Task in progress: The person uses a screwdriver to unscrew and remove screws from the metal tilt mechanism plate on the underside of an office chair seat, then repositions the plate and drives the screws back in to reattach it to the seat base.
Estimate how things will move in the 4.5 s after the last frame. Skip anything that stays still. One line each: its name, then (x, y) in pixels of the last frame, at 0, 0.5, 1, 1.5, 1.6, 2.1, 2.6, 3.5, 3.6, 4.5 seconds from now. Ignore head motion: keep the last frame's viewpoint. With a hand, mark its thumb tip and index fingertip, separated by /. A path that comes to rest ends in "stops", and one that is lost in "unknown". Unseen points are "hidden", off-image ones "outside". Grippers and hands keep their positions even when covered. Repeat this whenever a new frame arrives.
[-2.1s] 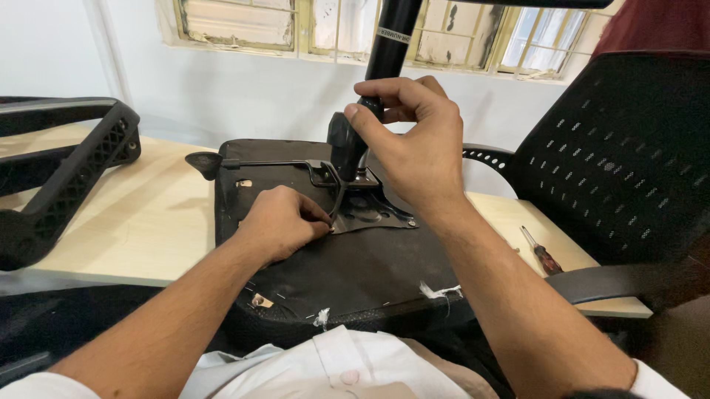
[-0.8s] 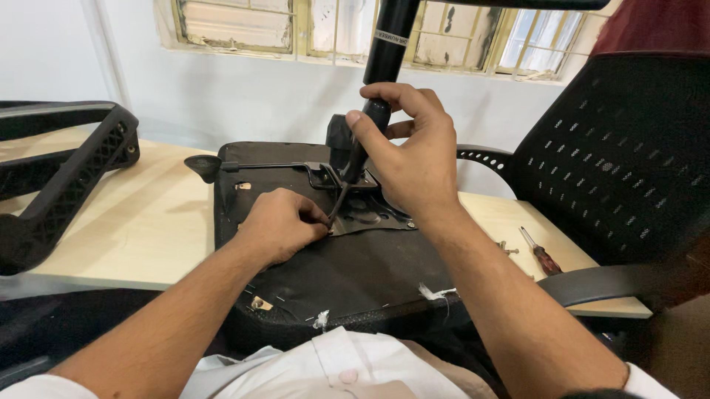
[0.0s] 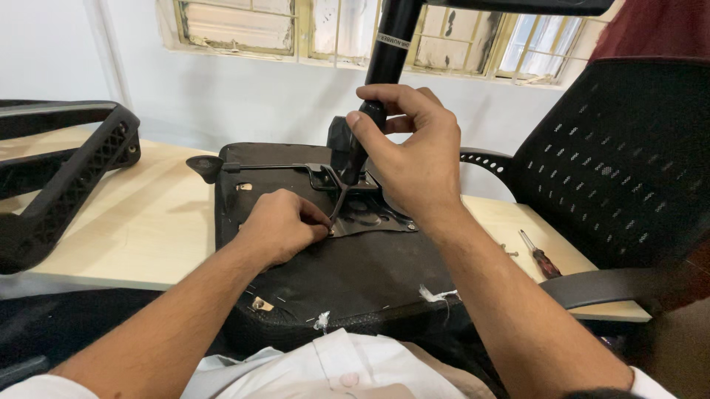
right hand: (356, 120)/(362, 94) (349, 121)/(361, 96) (344, 121)/(348, 90) (354, 117)/(356, 80) (355, 119)/(359, 79) (346, 116)/(356, 85) (354, 128)/(372, 87) (347, 116)/(353, 82) (349, 117)/(355, 80) (343, 118)/(347, 79)

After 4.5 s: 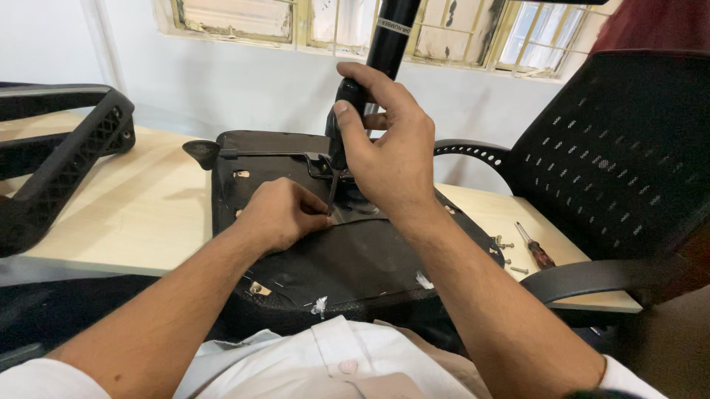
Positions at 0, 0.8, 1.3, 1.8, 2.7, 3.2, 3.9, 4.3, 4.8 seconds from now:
black-handled screwdriver: (339, 150) (341, 152) (342, 151) (342, 152) (344, 149) (342, 150) (346, 152) (349, 152) (357, 152)
right hand: (339, 103)/(343, 62) (342, 105)/(340, 74) (343, 104)/(343, 68) (329, 107)/(341, 72) (340, 115)/(351, 67) (340, 116)/(344, 70) (338, 110)/(345, 69) (352, 114)/(350, 67) (360, 109)/(363, 71)

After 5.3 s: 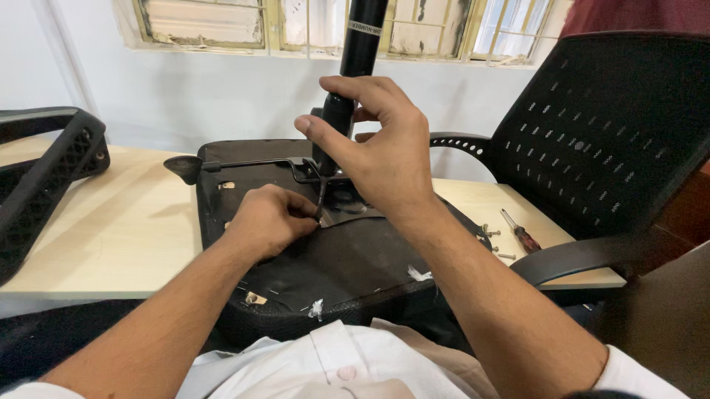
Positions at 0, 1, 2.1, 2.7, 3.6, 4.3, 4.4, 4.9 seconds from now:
right hand: (305, 123)/(324, 86) (320, 122)/(313, 95) (329, 149)/(330, 74) (324, 145)/(341, 67) (320, 147)/(338, 71) (325, 141)/(342, 65) (325, 141)/(343, 67) (331, 140)/(350, 68)

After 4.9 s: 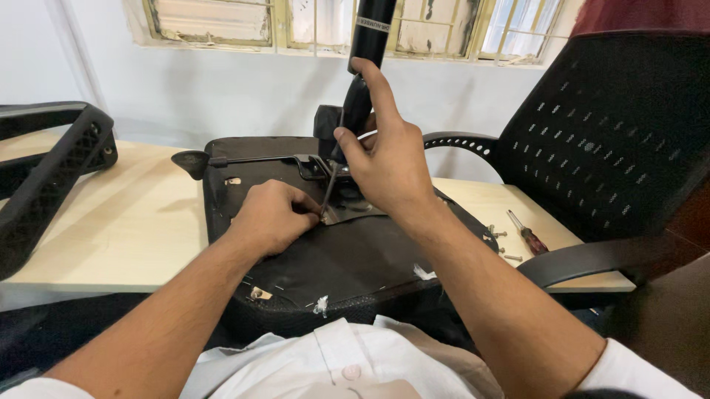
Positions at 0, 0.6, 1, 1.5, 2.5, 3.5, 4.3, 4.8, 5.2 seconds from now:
right hand: (338, 133)/(359, 60) (340, 133)/(367, 65) (326, 130)/(345, 64) (326, 129)/(342, 52) (345, 107)/(354, 59) (338, 98)/(353, 64) (345, 94)/(357, 61) (336, 95)/(356, 61) (345, 94)/(357, 60)

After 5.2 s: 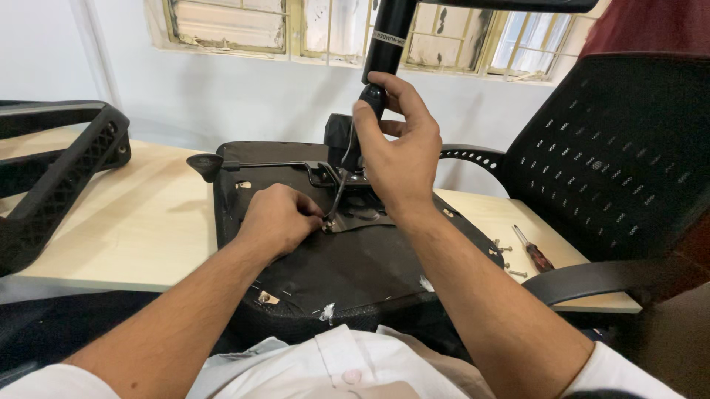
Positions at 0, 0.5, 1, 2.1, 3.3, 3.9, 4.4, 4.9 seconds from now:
black-handled screwdriver: (354, 153) (352, 155) (359, 158) (361, 161) (369, 151) stops
left hand: (316, 223)/(317, 215) (316, 223)/(317, 215) (316, 224)/(317, 215) (320, 227)/(324, 214) (330, 235)/(327, 211) (328, 231)/(328, 217) (334, 232)/(330, 219) (334, 233)/(331, 219)
right hand: (359, 108)/(372, 76) (358, 107)/(369, 75) (374, 120)/(380, 84) (376, 134)/(392, 83) (379, 131)/(404, 70) (363, 138)/(391, 76) (369, 134)/(399, 76) (366, 133)/(399, 80)

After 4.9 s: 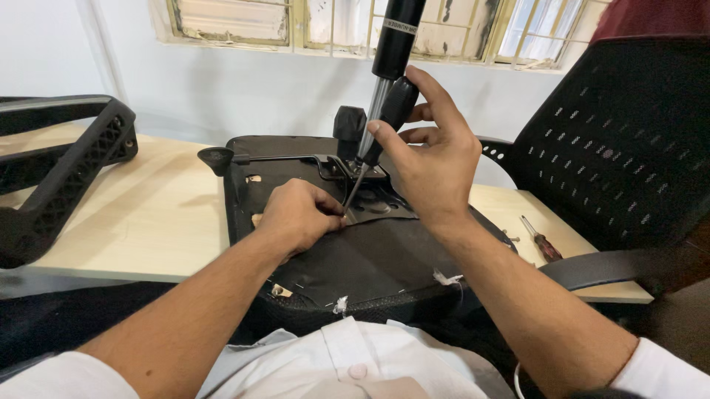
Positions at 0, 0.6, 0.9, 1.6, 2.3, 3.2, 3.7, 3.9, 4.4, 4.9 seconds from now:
black-handled screwdriver: (375, 145) (368, 148) (367, 148) (365, 148) (428, 194) (418, 228) (419, 215) (416, 208) (414, 192) (410, 190)
office chair seat with tilt mechanism and column: (357, 227) (357, 227) (357, 227) (357, 227) (358, 229) (357, 222) (349, 214) (343, 211) (334, 212) (331, 214)
left hand: (342, 226)/(338, 211) (339, 228)/(340, 206) (337, 219)/(339, 207) (335, 214)/(341, 201) (268, 199)/(237, 189) (261, 195)/(251, 212) (264, 197)/(253, 212) (267, 201)/(252, 216) (296, 226)/(241, 251) (312, 231)/(261, 222)
right hand: (375, 124)/(410, 68) (366, 131)/(396, 68) (370, 129)/(406, 77) (368, 122)/(392, 71) (445, 127)/(431, 138) (375, 207)/(369, 196) (376, 199)/(370, 191) (375, 195)/(367, 185) (387, 198)/(373, 187) (392, 198)/(375, 185)

